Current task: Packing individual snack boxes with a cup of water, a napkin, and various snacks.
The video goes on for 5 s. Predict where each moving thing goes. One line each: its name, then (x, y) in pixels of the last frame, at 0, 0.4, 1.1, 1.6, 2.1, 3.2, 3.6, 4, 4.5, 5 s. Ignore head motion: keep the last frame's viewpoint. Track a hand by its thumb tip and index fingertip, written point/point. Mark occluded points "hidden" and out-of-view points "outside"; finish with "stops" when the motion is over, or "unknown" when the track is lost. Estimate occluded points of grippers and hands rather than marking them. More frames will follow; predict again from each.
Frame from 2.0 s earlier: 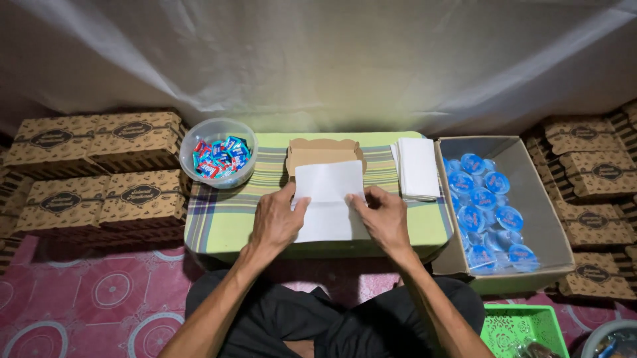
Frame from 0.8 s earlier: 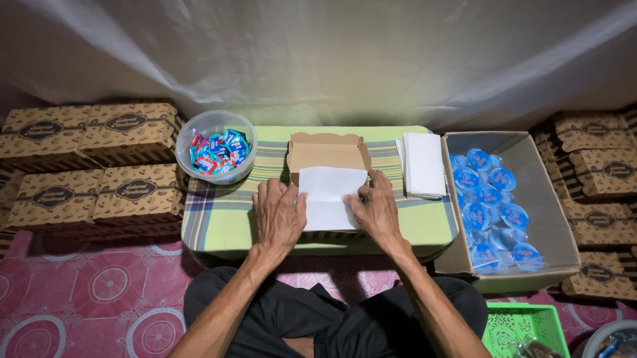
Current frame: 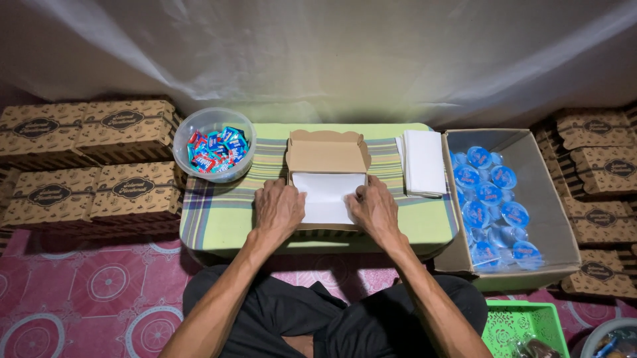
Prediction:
white paper napkin: (327, 198) (330, 199) (325, 200) (332, 199) (338, 203) (341, 203) (341, 202) (327, 202) stops
left hand: (303, 196)/(295, 202) (302, 193)/(295, 192) (320, 236)/(319, 231) (317, 206)/(324, 202) (325, 202)/(346, 188) (329, 197)/(329, 198) (328, 201)/(327, 202) (311, 245)/(318, 227) (305, 247)/(311, 232) (306, 246)/(314, 232)
right hand: (349, 200)/(355, 203) (362, 205)/(366, 199) (357, 252)/(338, 227) (350, 263)/(329, 222) (338, 247)/(326, 235) (337, 257)/(327, 231) (340, 250)/(330, 227) (348, 240)/(338, 231) (347, 234)/(345, 231) (345, 234)/(343, 234)

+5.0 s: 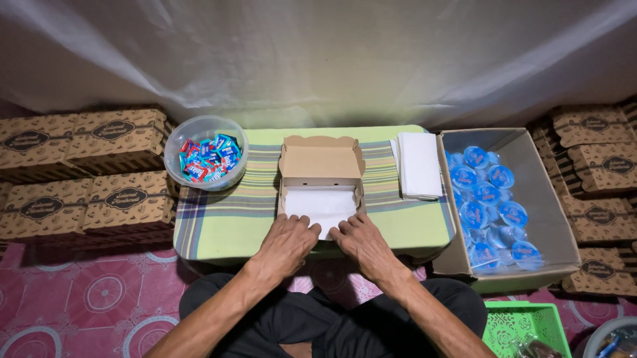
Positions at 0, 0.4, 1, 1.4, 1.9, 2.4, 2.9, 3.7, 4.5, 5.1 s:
white paper napkin: (320, 209) (320, 209) (331, 209) (322, 218) (332, 221) (323, 213) stops
left hand: (301, 250)/(309, 236) (298, 253)/(304, 239) (322, 217)/(321, 219) (347, 210)/(348, 218) (340, 205)/(336, 216) (303, 186)/(308, 188) (258, 193)/(263, 190) (266, 198)/(267, 194) stops
right hand: (340, 238)/(338, 237) (347, 236)/(339, 236) (346, 243)/(338, 239) (347, 245)/(340, 239) (351, 247)/(351, 245) (350, 239)/(343, 235) (463, 237)/(476, 224) (493, 247)/(493, 242) (485, 246)/(488, 249) (494, 226)/(493, 231)

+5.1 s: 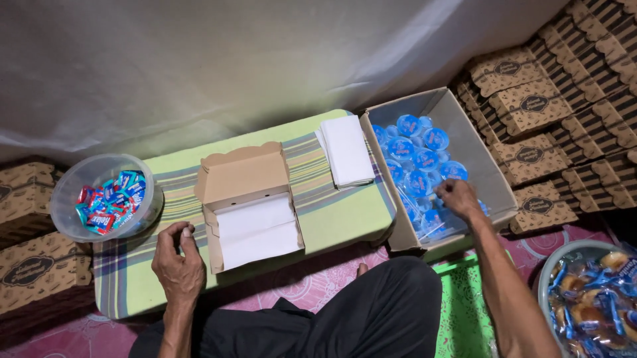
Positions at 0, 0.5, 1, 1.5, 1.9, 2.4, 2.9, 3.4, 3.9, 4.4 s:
sealed water cup with blue lid: (419, 184) (418, 183) (429, 176) (431, 185) (345, 205) (267, 217) (271, 226) (274, 225) (277, 224) (281, 223)
left hand: (187, 234)/(185, 227) (186, 235)/(185, 227) (185, 236)/(184, 227) (184, 234)/(185, 228) (185, 229)/(193, 219) (259, 210)/(247, 195) (271, 220)/(258, 202) (271, 223)/(262, 205) (264, 225)/(255, 205) (176, 229)/(182, 224)
right hand: (436, 191)/(436, 196) (429, 185)/(432, 190) (448, 177)/(450, 181) (456, 184)/(455, 187) (373, 196)/(373, 200) (295, 213)/(286, 222) (281, 228)/(289, 231) (286, 229)/(293, 233) (293, 233)/(291, 232) (414, 198)/(421, 185)

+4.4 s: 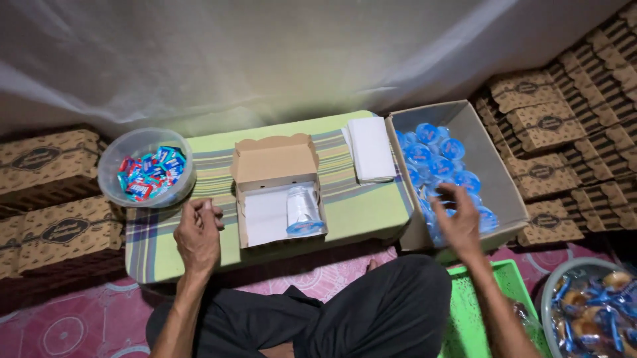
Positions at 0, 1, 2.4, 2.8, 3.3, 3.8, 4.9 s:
left hand: (205, 204)/(210, 202) (214, 209)/(221, 207) (209, 211)/(217, 209) (210, 213)/(218, 210) (210, 214)/(218, 211) (208, 214)/(217, 211) (231, 219)/(230, 212)
right hand: (430, 200)/(439, 188) (429, 213)/(432, 213) (325, 201)/(322, 201) (319, 203)/(327, 206) (320, 207)/(328, 212) (330, 202)/(336, 202) (338, 229)/(342, 216)

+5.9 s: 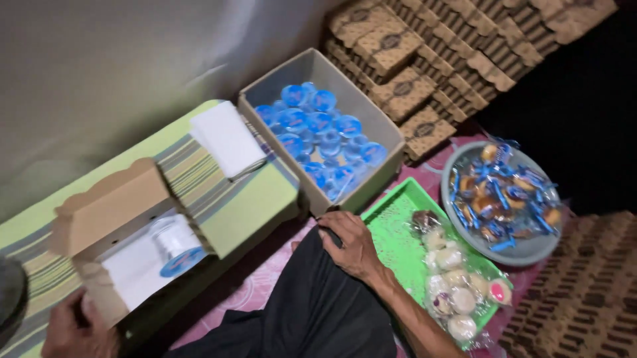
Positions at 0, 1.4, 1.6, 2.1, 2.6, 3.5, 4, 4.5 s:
Susu Vanila bun in blue wrapper: hidden (486, 203) (484, 205) (478, 195) (348, 201) (222, 329) (198, 325) (195, 320)
right hand: (323, 235)/(320, 225) (484, 197)/(502, 213) (483, 197)/(499, 213) (501, 187)/(494, 191) (376, 181)/(369, 192) (225, 296)/(213, 314) (230, 321)/(219, 291) (223, 317)/(215, 283)

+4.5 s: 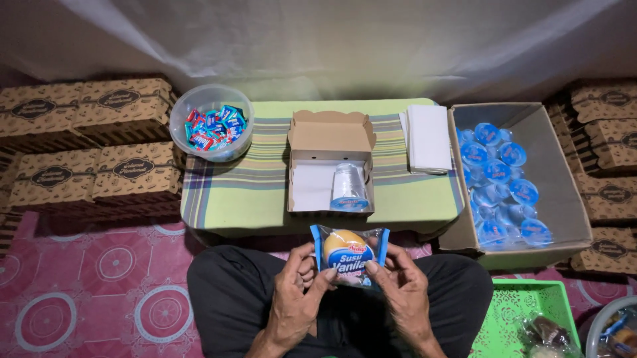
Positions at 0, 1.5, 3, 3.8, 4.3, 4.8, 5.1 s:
Susu Vanila bun in blue wrapper: (348, 255) (316, 174) (314, 171) (316, 171) (313, 174) (317, 174) (318, 173)
left hand: (333, 276)/(323, 246) (298, 185)/(291, 160) (296, 163)/(290, 164) (318, 192)/(307, 167) (314, 188)/(303, 161) (318, 190)/(303, 165) (316, 189)/(304, 166)
right hand: (368, 269)/(372, 240) (335, 186)/(341, 160) (332, 153)/(332, 145) (327, 198)/(328, 168) (318, 207)/(326, 168) stops

